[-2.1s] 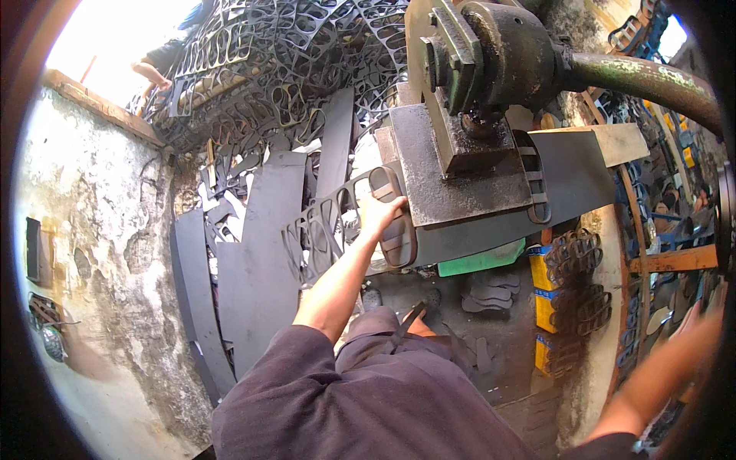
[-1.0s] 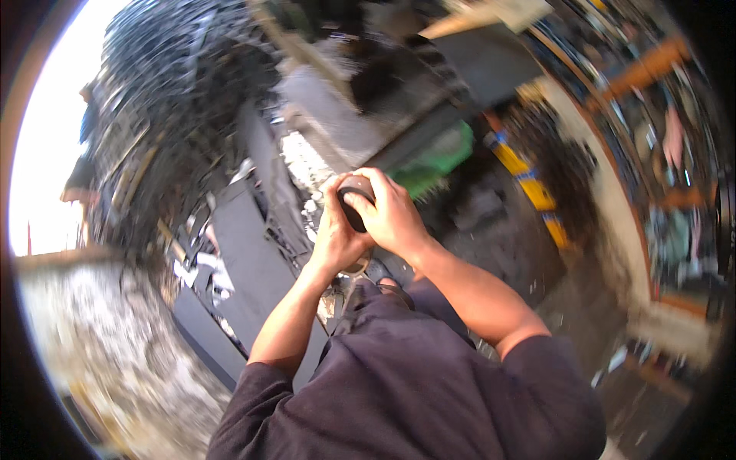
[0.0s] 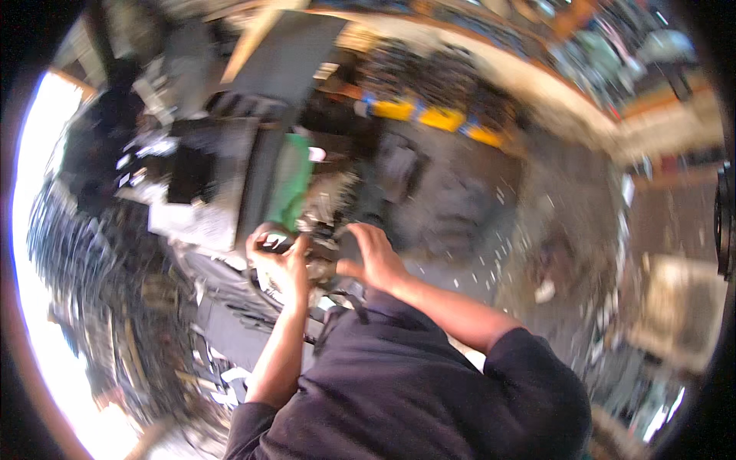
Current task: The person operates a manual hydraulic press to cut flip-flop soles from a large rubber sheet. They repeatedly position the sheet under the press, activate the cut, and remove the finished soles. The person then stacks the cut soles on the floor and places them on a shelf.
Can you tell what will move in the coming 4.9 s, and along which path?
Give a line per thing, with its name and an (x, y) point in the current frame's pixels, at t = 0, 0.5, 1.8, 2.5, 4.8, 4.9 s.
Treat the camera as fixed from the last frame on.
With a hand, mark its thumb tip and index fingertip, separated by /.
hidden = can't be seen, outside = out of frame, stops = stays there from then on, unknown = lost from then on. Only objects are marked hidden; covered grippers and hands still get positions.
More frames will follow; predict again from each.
sole-shaped metal cutting die: (297, 251) (245, 95) (214, 119) stops
sole-shaped metal cutting die: (247, 108) (247, 108) (251, 247) (275, 203) (230, 297) (223, 280)
large black rubber sheet: (265, 167) (284, 168) (272, 203) (272, 166) (190, 245) (190, 245)
left hand: (301, 240)/(259, 231) (287, 238)/(267, 247) (241, 263)/(235, 259) (236, 266)/(235, 271) (223, 279)/(212, 293) (221, 275)/(198, 297)
right hand: (341, 267)/(352, 224) (272, 89)/(273, 62) (302, 265)/(275, 236) (293, 203)/(278, 168) (220, 184)/(171, 126) (257, 261)/(207, 210)

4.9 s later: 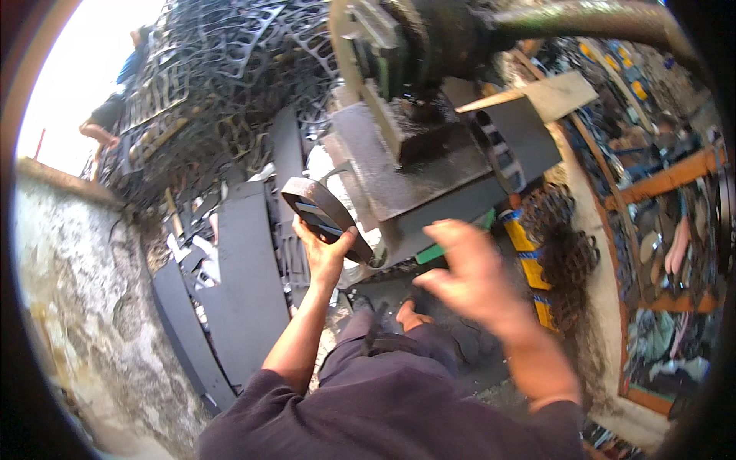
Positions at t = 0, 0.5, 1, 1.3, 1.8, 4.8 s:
sole-shaped metal cutting die: (499, 149) (525, 133) (484, 159) (359, 228) (366, 227) (338, 223)
sole-shaped metal cutting die: (327, 220) (498, 143) stops
large black rubber sheet: (443, 215) (451, 214) (427, 228) (432, 224) stops
left hand: (351, 228)/(304, 212) (374, 221)/(361, 210) (355, 243)/(350, 238) (354, 245)/(356, 237) (360, 244)/(363, 238) (350, 211)/(326, 209)
right hand: (428, 275)/(447, 212) (521, 161)/(543, 148) (474, 222)/(486, 196) (364, 274)/(380, 253) (370, 270)/(384, 251) unknown

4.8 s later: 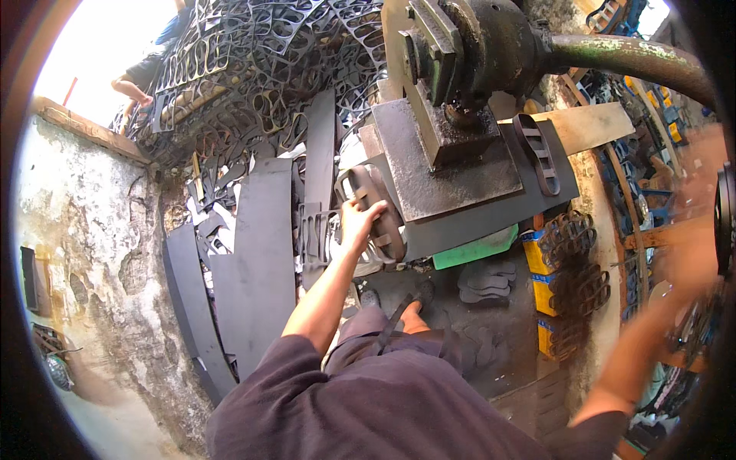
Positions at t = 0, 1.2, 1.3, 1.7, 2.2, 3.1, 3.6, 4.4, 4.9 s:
sole-shaped metal cutting die: (375, 212) (555, 148) stops
sole-shaped metal cutting die: (537, 154) (551, 147) (566, 161) (384, 223) (396, 220) (446, 221) hidden hidden hidden
large black rubber sheet: (466, 227) (477, 222) (473, 228) (463, 232) (458, 236) (490, 215) (530, 157) (523, 150) (530, 149)
curved metal press lever: (638, 60) (638, 60) (638, 60) (638, 60) (638, 60) (638, 60) (638, 60) (539, 152) (559, 137)
left hand: (389, 202)/(367, 195) (423, 252)/(407, 249) (415, 258)/(399, 258) (380, 219)/(383, 214) (387, 222)/(387, 212) (383, 208)/(377, 207) (398, 134)/(387, 118) (533, 255)/(545, 243) (420, 221)/(420, 205)

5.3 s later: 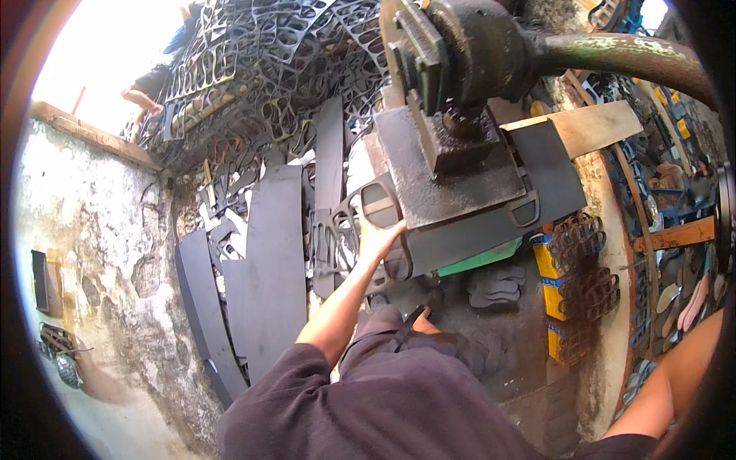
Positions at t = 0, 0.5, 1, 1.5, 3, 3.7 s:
sole-shaped metal cutting die: (521, 184) (521, 184) (521, 184) (521, 184) (392, 237) (391, 227)
sole-shaped metal cutting die: (384, 228) (349, 247) (434, 327) (428, 287) (520, 186) (520, 186)
curved metal press lever: (566, 111) (616, 58) stops
black cut rubber sole: hidden (351, 242) (439, 322) hidden hidden hidden
left hand: (399, 217)/(376, 213) (364, 280)/(332, 227) (422, 346)/(432, 301) (427, 310)/(416, 257) (388, 246)/(391, 242) (390, 247)/(389, 239)

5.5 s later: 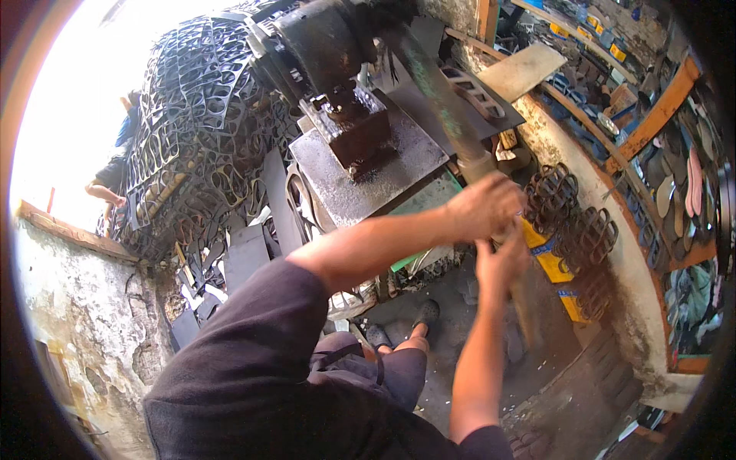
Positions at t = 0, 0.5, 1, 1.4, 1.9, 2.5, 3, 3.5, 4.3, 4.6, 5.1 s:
sole-shaped metal cutting die: (301, 198) (301, 198) (317, 245) (288, 248) (286, 283) (426, 354) (421, 237) (431, 109) stops
sole-shaped metal cutting die: (474, 94) (474, 94) (474, 94) (474, 94) (474, 94) (474, 94) (474, 94) (465, 90) (291, 245) (308, 247) (312, 256)
large black rubber sheet: (431, 121) (442, 126) (397, 234) (410, 223) (421, 204) (421, 204) (421, 204) (416, 230) (406, 230) (399, 235) (395, 236)
curved metal press lever: (446, 109) (446, 50) outside stops
black cut rubber sole: hidden hidden hidden hidden (305, 282) (437, 343) hidden hidden hidden hidden hidden
left hand: (500, 230)/(514, 212) (362, 243)/(360, 229) (322, 233)/(294, 232) (296, 251)/(282, 243) (332, 307)/(299, 242) (404, 350)/(425, 309) (426, 254)/(391, 219) (381, 282)/(357, 267) (330, 257)/(334, 253) (329, 256)/(332, 250) (327, 255)/(323, 245)

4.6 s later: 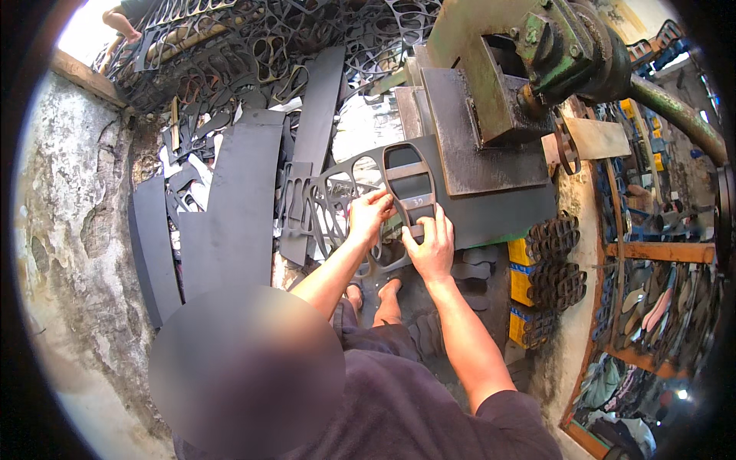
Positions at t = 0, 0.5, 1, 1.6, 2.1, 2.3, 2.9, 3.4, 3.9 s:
sole-shaped metal cutting die: (411, 191) (413, 201) (467, 203) hidden hidden hidden hidden (371, 197) (517, 185)
large black rubber sheet: (477, 216) (475, 215) (509, 200) (623, 187) (623, 187) (623, 187) (601, 176) (578, 202) (578, 202)
curved metal press lever: (684, 117) (684, 117) (684, 117) (684, 117) (652, 166) (575, 149) (622, 134) (681, 117) (681, 117)
left hand: (390, 195)/(389, 187) (396, 196)/(387, 181) (389, 184)/(382, 180) (591, 92)/(590, 62) (637, 284)/(650, 278) (548, 251)/(559, 241) (429, 212)/(417, 197) (380, 201)/(350, 177) (521, 231)/(479, 168)
right hand: (406, 232)/(425, 218) (417, 260)/(442, 231) (473, 231)/(494, 208) (560, 190)/(566, 182) (648, 296)/(656, 314) (539, 253)/(560, 258) unknown

